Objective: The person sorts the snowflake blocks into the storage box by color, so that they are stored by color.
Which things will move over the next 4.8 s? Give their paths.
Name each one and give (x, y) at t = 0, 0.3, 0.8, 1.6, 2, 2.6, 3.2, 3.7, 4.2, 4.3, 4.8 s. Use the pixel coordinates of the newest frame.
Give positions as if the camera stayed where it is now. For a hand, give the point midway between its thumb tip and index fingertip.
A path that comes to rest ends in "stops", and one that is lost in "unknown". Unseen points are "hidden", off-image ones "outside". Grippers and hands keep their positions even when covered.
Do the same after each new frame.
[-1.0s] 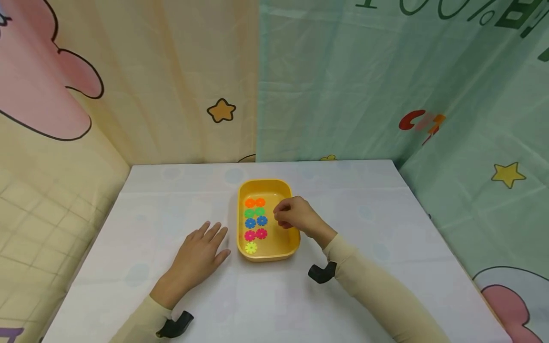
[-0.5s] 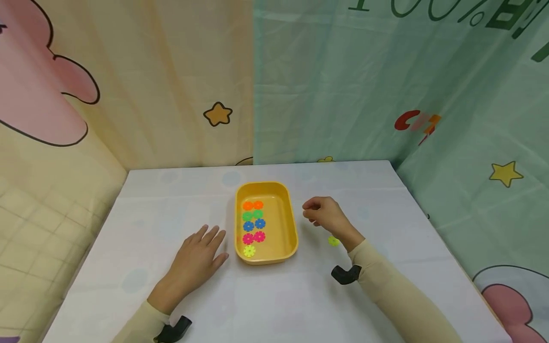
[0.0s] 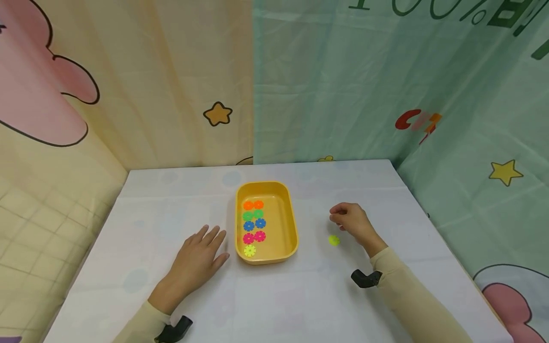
yellow-green snowflake block: (334, 240) (334, 240) (334, 240) (331, 240) (323, 239) (313, 216) (291, 207) (271, 221) (262, 244) (262, 246) (260, 248)
right hand: (330, 215) (333, 223) (331, 234) (330, 243) (323, 236) (314, 212) (293, 203) (272, 218) (262, 240) (261, 242) (261, 244)

